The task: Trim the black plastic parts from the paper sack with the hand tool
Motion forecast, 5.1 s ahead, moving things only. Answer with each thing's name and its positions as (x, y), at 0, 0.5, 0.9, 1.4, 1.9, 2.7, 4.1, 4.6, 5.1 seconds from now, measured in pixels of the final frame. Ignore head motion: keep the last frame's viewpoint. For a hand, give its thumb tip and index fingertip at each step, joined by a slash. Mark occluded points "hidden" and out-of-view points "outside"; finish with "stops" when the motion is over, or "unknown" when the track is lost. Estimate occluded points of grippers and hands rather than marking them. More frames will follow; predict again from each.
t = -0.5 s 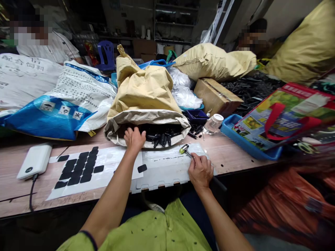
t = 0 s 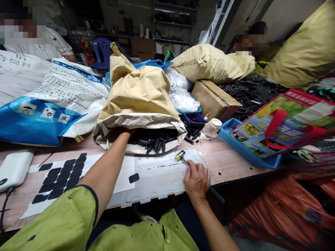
small mallet with yellow tip: (185, 161) (184, 161) (185, 161) (184, 161) (186, 162) (163, 171) (189, 159) (188, 158) hidden
black plastic part: hidden hidden (130, 141) (155, 167) (153, 168) (154, 168) (155, 225) hidden hidden
right hand: (189, 167)/(188, 160) (189, 166)/(189, 160) (189, 167)/(188, 160) (189, 167)/(188, 161) (192, 168)/(190, 162) (172, 181)/(165, 169) (193, 164)/(192, 158) (192, 164)/(192, 158) unknown

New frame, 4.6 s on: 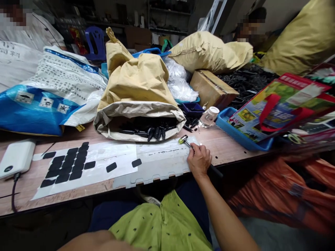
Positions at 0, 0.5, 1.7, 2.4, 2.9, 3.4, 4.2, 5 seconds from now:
small mallet with yellow tip: (188, 145) hidden (188, 144) (166, 157) (168, 155) (185, 148) (188, 144) (189, 143)
black plastic part: hidden hidden (158, 154) (155, 154) (156, 154) (158, 155) (168, 199) hidden

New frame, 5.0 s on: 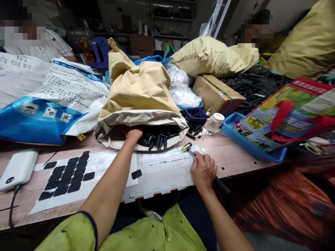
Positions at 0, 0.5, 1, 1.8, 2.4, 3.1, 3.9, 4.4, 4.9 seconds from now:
small mallet with yellow tip: (192, 153) (192, 154) (192, 154) (192, 154) (169, 168) (180, 163) (195, 152) stops
black plastic part: hidden hidden hidden (160, 165) (158, 165) (161, 165) (180, 222) hidden hidden
left hand: (142, 126)/(139, 129) (137, 129)/(133, 132) (132, 129)/(129, 128) (161, 167)/(160, 163) (161, 167)/(160, 163) (161, 167)/(161, 163) (176, 221)/(179, 218) (167, 219)/(168, 214) (128, 136)/(122, 136)
right hand: (196, 159)/(195, 153) (196, 160)/(195, 153) (195, 159)/(195, 154) (196, 159)/(195, 153) (176, 175)/(171, 165) (187, 171)/(183, 161) (198, 157)/(197, 151) stops

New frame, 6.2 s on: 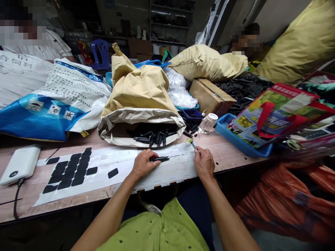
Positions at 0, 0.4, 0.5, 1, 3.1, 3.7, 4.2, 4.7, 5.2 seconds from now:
small mallet with yellow tip: (194, 146) (167, 161) (166, 161) (174, 159) (189, 145) (189, 145) (191, 144) (168, 159) (169, 157)
black plastic part: hidden hidden hidden hidden hidden (150, 146) (158, 158) stops
left hand: (158, 161)/(158, 158) (158, 161)/(159, 158) (158, 160)/(159, 158) (158, 161)/(159, 158) (141, 148)/(146, 139) (153, 148)/(151, 146) (160, 161)/(158, 157) stops
right hand: (197, 151)/(196, 148) (174, 166)/(168, 158) (172, 168)/(166, 158) (180, 165)/(176, 157) (193, 149)/(191, 144) (192, 149)/(192, 144) (194, 149)/(193, 144) (174, 164)/(169, 156) (174, 164)/(169, 156)

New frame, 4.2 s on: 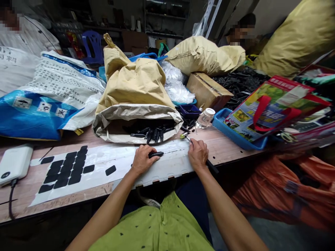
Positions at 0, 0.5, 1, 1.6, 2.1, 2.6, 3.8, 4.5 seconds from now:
small mallet with yellow tip: (188, 139) (166, 155) (167, 152) (188, 141) (186, 139) stops
left hand: (158, 156)/(156, 153) (158, 157)/(157, 153) (159, 157)/(157, 154) (158, 157)/(157, 154) (162, 160)/(160, 159) (163, 199)/(162, 196) (127, 127)/(123, 130) (156, 156)/(156, 153)
right hand: (192, 144)/(191, 139) (172, 159)/(166, 152) (172, 159)/(167, 151) (191, 145)/(189, 141) (189, 143)/(188, 138) stops

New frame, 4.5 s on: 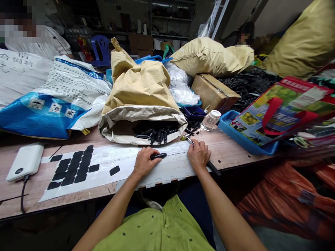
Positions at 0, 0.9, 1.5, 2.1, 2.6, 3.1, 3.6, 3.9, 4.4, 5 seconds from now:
small mallet with yellow tip: (189, 141) (164, 159) (183, 149) (187, 142) (187, 142) (188, 142) (188, 141) (188, 141) (187, 142) (180, 148)
black plastic part: (159, 155) (155, 155) (158, 156) (159, 156) (169, 203) hidden hidden hidden hidden hidden
black plastic part: hidden hidden hidden hidden hidden hidden hidden (141, 127) (161, 158) (159, 157)
left hand: (159, 158)/(159, 154) (159, 158)/(158, 155) (159, 158)/(159, 155) (160, 158)/(159, 156) (168, 200)/(166, 204) (169, 176)/(168, 180) (141, 128)/(134, 130) (144, 129)/(140, 133) (161, 159)/(159, 157) (160, 159)/(159, 156)
right hand: (192, 145)/(192, 141) (171, 162)/(165, 155) (186, 153)/(184, 147) (190, 145)/(189, 140) (190, 146)/(189, 140) (190, 145)/(189, 140) (189, 146)/(189, 140) (190, 146)/(189, 140) (190, 146)/(189, 140) (183, 152)/(180, 146)

